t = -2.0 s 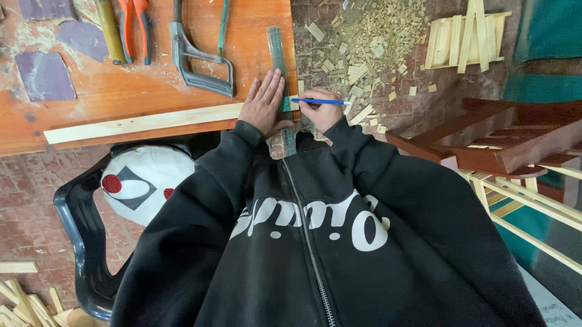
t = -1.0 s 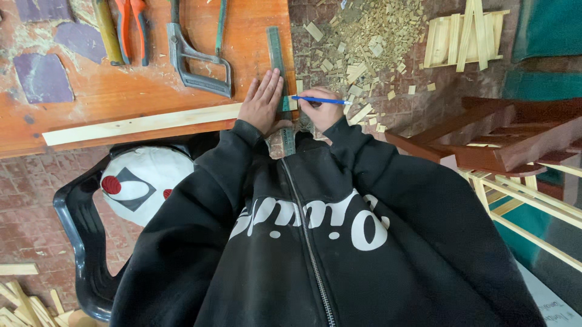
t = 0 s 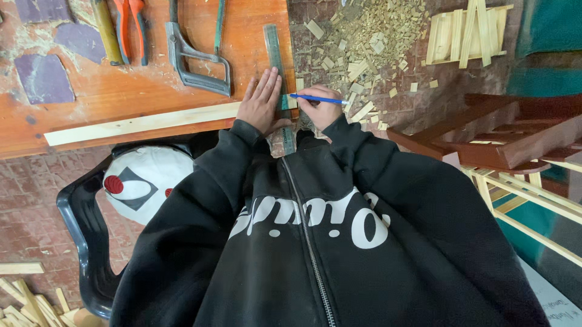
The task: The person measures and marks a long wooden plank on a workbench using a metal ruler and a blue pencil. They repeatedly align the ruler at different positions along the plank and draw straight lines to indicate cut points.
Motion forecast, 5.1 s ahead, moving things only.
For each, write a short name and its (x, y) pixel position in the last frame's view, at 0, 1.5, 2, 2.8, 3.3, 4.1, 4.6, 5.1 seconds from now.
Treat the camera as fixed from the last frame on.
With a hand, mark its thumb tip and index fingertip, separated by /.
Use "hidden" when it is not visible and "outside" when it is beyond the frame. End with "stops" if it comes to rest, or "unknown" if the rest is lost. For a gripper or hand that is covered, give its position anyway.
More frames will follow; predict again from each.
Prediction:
blue pencil: (318, 99) (319, 101) (316, 108) (314, 111) (318, 107) (315, 104) (312, 106) (313, 109)

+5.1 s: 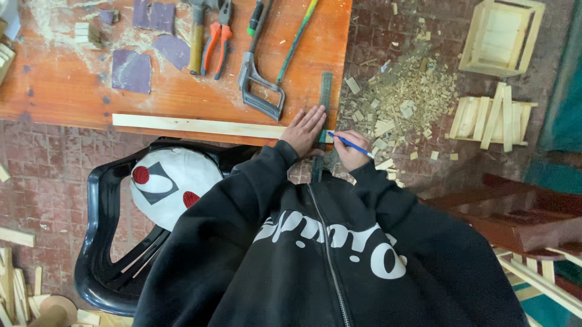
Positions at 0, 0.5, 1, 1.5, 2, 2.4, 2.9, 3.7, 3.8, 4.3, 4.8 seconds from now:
blue pencil: (351, 145) (355, 142) (353, 143) (353, 143) (352, 143) (350, 148) (356, 138) (352, 130) (353, 130) (352, 141) (344, 148)
right hand: (335, 136)/(333, 133) (339, 134)/(337, 131) (338, 134)/(335, 132) (338, 134)/(336, 131) (338, 135)/(334, 131) (337, 140)/(334, 139) (338, 134)/(338, 134) (336, 135)/(336, 136) (334, 133)/(336, 134) (337, 133)/(335, 131) (329, 147)/(330, 147)

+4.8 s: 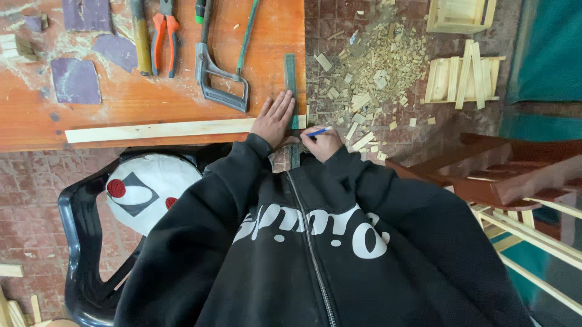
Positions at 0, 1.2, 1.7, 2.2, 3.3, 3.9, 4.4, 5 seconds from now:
green translucent ruler: (295, 114) (281, 117) (300, 124) (308, 130) (320, 130) (330, 126) (337, 123) (341, 118)
blue pencil: (316, 133) (302, 139) (329, 135) (318, 132) (309, 129) (313, 132) (318, 132) (319, 130)
left hand: (298, 146)/(294, 100) (288, 130)/(285, 113) (284, 134)/(276, 118) (285, 141)/(287, 131) (276, 144)/(280, 128) (288, 141)/(290, 128) (295, 145)/(297, 129) (297, 143)/(299, 127)
right hand: (302, 134)/(302, 134) (290, 144)/(290, 131) (324, 136)/(318, 130) (308, 135)/(306, 126) (299, 129)/(296, 120) (304, 128)/(304, 121) (308, 127)/(308, 123) (311, 126)/(311, 120)

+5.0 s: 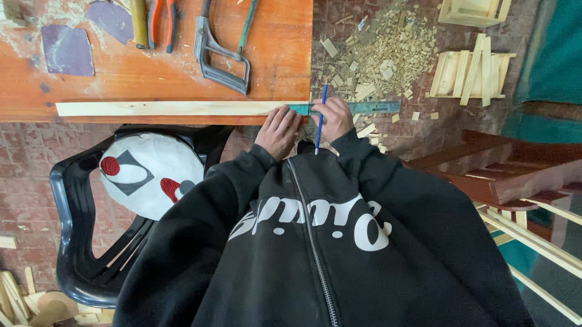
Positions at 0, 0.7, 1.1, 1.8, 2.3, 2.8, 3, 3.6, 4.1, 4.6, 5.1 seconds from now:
blue pencil: (321, 119) (321, 119) (321, 119) (322, 118) (322, 118) (322, 118) (326, 114) (329, 95) (327, 95) (317, 99) (316, 97)
right hand: (312, 114)/(313, 109) (313, 115)/(313, 109) (313, 115)/(313, 109) (313, 114)/(313, 109) (313, 114)/(313, 108) (313, 115)/(313, 109) (311, 108)/(315, 96) (307, 97)/(305, 96) (305, 98)/(303, 99) (297, 99)/(301, 101) (293, 96)/(310, 106)

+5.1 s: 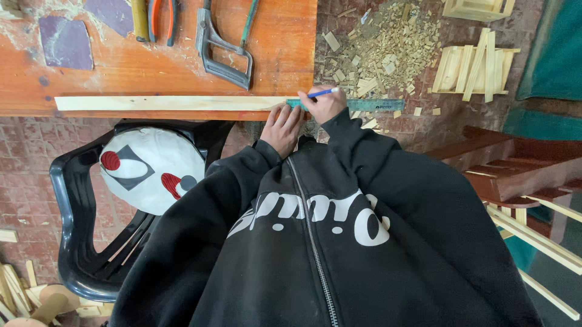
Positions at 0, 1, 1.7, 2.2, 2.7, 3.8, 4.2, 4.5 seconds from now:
green translucent ruler: (346, 105) (318, 110) (299, 115) stops
blue pencil: (319, 94) (331, 129) (345, 114) (337, 102) (334, 104) stops
left hand: (295, 126)/(304, 111) (297, 128)/(302, 103) (307, 126)/(297, 108) (306, 131)/(299, 102) (299, 132)/(298, 101) stops
right hand: (296, 91)/(313, 102) (319, 116)/(321, 112) (322, 101)/(325, 93) (314, 100)/(314, 95) (313, 101)/(313, 98) (307, 110)/(308, 107) stops

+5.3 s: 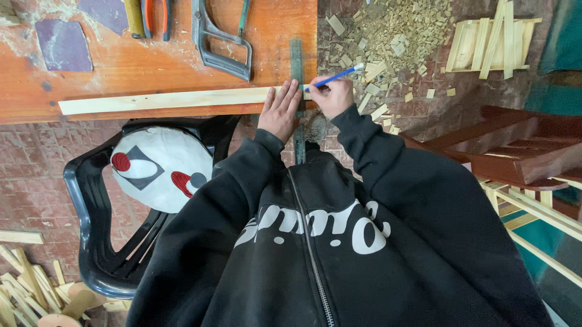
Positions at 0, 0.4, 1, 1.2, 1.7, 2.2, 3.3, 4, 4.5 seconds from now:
green translucent ruler: (299, 102) (298, 102) (299, 103) (299, 102) (302, 101) (306, 108) (343, 94) (347, 95) (351, 96)
blue pencil: (334, 77) (343, 88) (333, 111) (342, 113) (324, 132) (320, 128) (331, 104) (326, 105) (326, 105)
left hand: (305, 123)/(300, 90) (305, 122)/(300, 90) (305, 122)/(301, 90) (304, 113)/(301, 90) (305, 111)/(300, 90) (305, 120)/(301, 95) (322, 120)/(312, 98) (306, 119)/(303, 99) (307, 122)/(306, 101)
right hand: (310, 87)/(312, 84) (316, 81)/(316, 78) (311, 113)/(311, 111) (318, 108)/(315, 107) (312, 128)/(318, 113) (306, 125)/(317, 110) (323, 100)/(316, 86) (318, 103)/(312, 89) (318, 103)/(312, 88)

